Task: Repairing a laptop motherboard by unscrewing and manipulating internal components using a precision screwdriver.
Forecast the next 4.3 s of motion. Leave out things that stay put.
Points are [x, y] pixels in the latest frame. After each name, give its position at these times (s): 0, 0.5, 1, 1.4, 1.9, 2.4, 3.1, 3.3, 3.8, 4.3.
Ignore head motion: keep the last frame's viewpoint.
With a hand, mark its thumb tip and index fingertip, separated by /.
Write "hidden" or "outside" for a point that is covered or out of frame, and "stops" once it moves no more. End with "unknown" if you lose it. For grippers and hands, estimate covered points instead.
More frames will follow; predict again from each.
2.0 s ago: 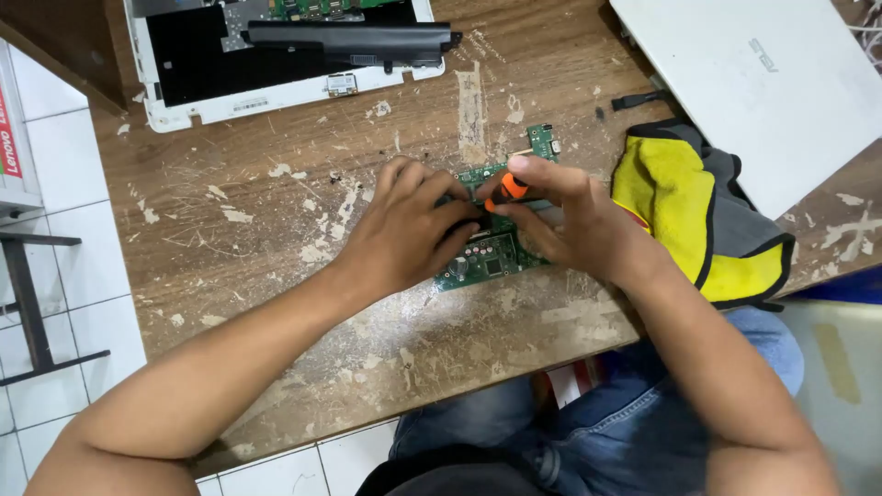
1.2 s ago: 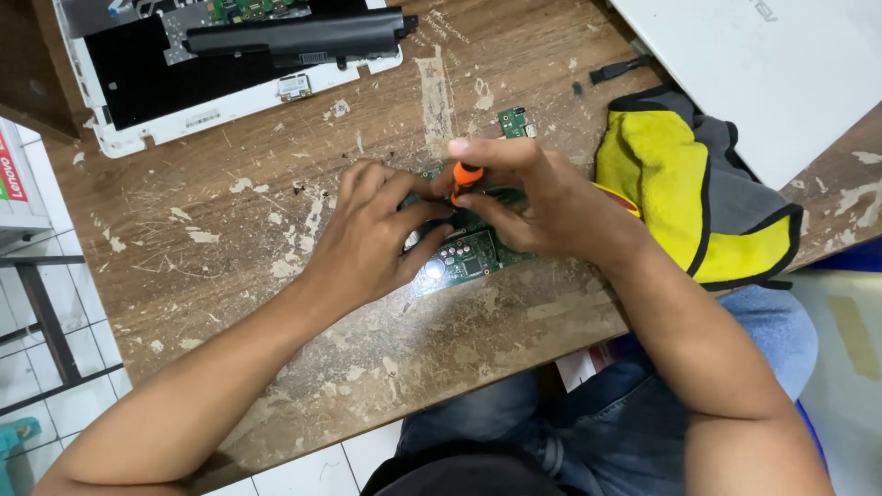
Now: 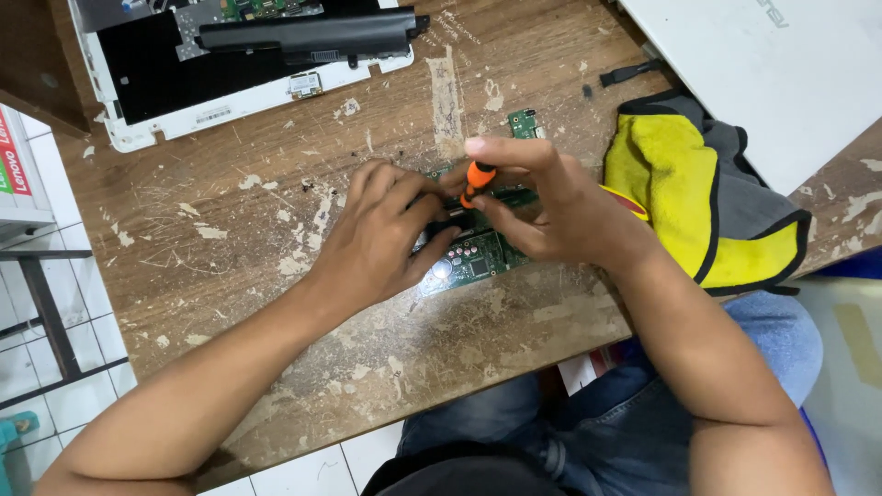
right hand: [469, 208]/[466, 144] [472, 202]/[477, 135] [477, 209]/[481, 144] [470, 209]/[477, 153] [468, 209]/[490, 154] [465, 210]/[466, 144] [469, 204]/[484, 142] [474, 216]/[469, 160] [480, 204]/[500, 134] [465, 213]/[494, 156]

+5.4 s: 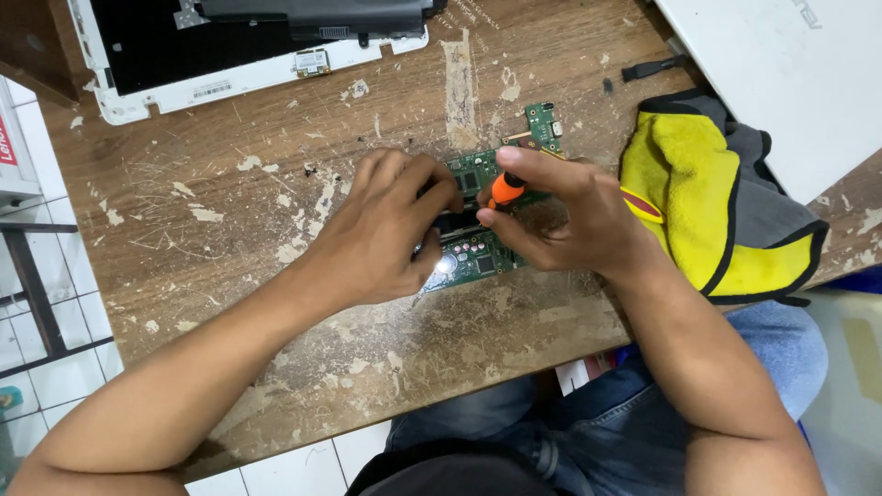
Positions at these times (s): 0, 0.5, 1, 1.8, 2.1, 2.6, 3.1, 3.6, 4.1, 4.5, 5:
orange and black precision screwdriver: [504, 190] [501, 190] [495, 193] [521, 182] [527, 168] [524, 162] [427, 102] [425, 130] [404, 128] [393, 142] [389, 144]
left hand: [430, 231]/[448, 210] [434, 238]/[449, 212] [411, 122]/[409, 89] [391, 190]/[385, 165] [392, 193]/[396, 173] [316, 167]/[353, 126] [249, 132]/[284, 110] [309, 183]/[318, 142] [310, 191]/[322, 138] [303, 186]/[316, 126] [320, 190]/[326, 131]
right hand: [482, 215]/[512, 160] [482, 212]/[503, 162] [474, 217]/[491, 171] [494, 189]/[535, 148] [499, 176]/[560, 138] [500, 169]/[547, 128] [397, 96]/[429, 45] [421, 139]/[453, 98] [392, 138]/[408, 104] [379, 151]/[384, 124] [386, 153]/[387, 138]

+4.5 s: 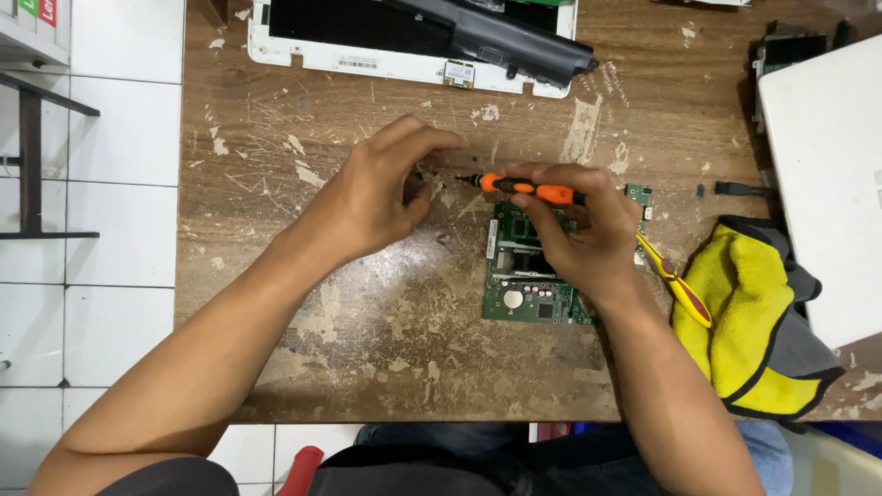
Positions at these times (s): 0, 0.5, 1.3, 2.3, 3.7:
orange and black precision screwdriver: [531, 190] [519, 187] [570, 169] [571, 174] [571, 178]
left hand: [418, 191]/[460, 146] [427, 198]/[463, 151] [468, 195]/[468, 190] [462, 200]/[461, 197] [461, 197]/[463, 195]
right hand: [510, 190]/[534, 174] [511, 193]/[523, 182] [602, 155]/[612, 132] [585, 160]/[600, 143] [569, 171]/[595, 151]

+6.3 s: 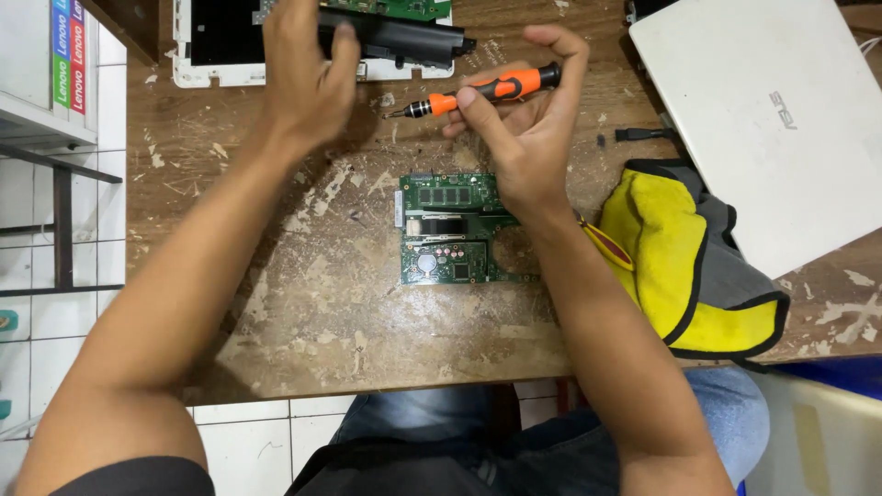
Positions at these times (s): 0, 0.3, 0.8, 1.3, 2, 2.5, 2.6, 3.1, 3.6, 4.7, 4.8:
orange and black precision screwdriver: [482, 92] [478, 86] [457, 101] [458, 108] [462, 126] [467, 122] [467, 116] [450, 129] [457, 118] [479, 156] [478, 154]
left hand: [350, 22]/outside [334, 156]/[354, 126] [407, 237]/[414, 161] [409, 255]/[420, 168] [412, 240]/[412, 166] [415, 235]/[414, 163] [414, 235]/[415, 161] [413, 249]/[419, 157] [395, 261]/[409, 160] [427, 296]/[441, 168] [429, 291]/[439, 167]
right hand: [464, 89]/[525, 43] [462, 89]/[521, 33] [435, 123]/[487, 54] [438, 123]/[485, 65] [447, 147]/[511, 85] [443, 144]/[510, 83] [443, 137]/[509, 73] [435, 143]/[483, 98] [439, 130]/[508, 83] [463, 182]/[501, 126] [461, 181]/[496, 123]

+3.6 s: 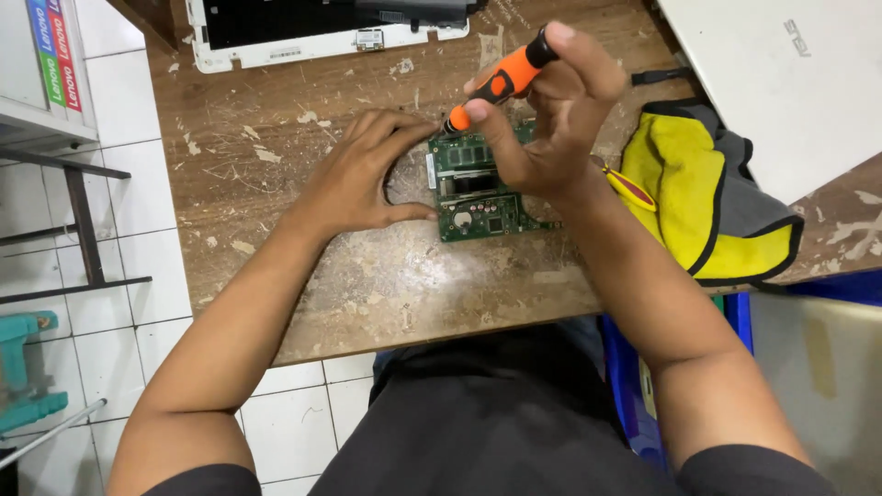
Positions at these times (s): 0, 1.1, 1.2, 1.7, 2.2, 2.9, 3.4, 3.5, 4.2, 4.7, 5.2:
orange and black precision screwdriver: [500, 83] [515, 117] [515, 115] [507, 125] [498, 137] [506, 138] [483, 144] [481, 142] [470, 140] [455, 121] [466, 119]
left hand: [435, 226]/[439, 127] [467, 255]/[471, 132] [468, 251]/[469, 131] [475, 240]/[472, 128] [479, 251]/[477, 118] [473, 224]/[480, 117] [475, 202]/[477, 128] [469, 200]/[475, 132] [469, 189]/[468, 144] [462, 176]/[465, 114] [463, 176]/[471, 114]
right hand: [479, 95]/[554, 45] [497, 143]/[540, 85] [496, 142]/[536, 83] [494, 147]/[528, 78] [483, 159]/[517, 97] [493, 160]/[527, 99] [475, 166]/[496, 122] [476, 164]/[495, 113] [469, 164]/[472, 118] [447, 154]/[439, 111] [456, 145]/[462, 92]

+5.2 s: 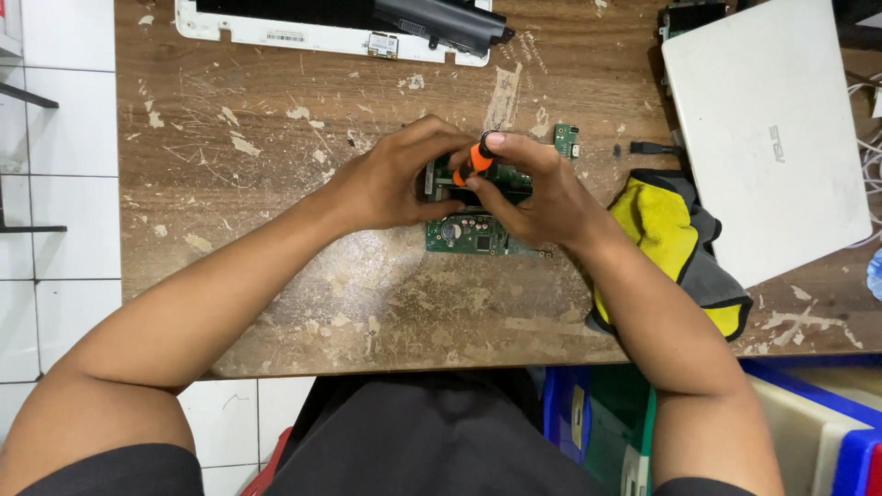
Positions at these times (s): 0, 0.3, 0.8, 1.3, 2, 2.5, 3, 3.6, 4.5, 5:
left hand: [456, 209]/[478, 151] [454, 210]/[471, 156] [458, 211]/[464, 170] [457, 210]/[453, 173] [456, 210]/[463, 172] [456, 210]/[464, 171] [459, 211]/[463, 170] [457, 211]/[461, 172] stops
right hand: [458, 182]/[480, 137] [459, 189]/[484, 149] [456, 190]/[478, 154] [462, 192]/[477, 155] [462, 187]/[488, 147] [464, 190]/[491, 149] [467, 188]/[485, 144] [464, 189]/[483, 146] stops

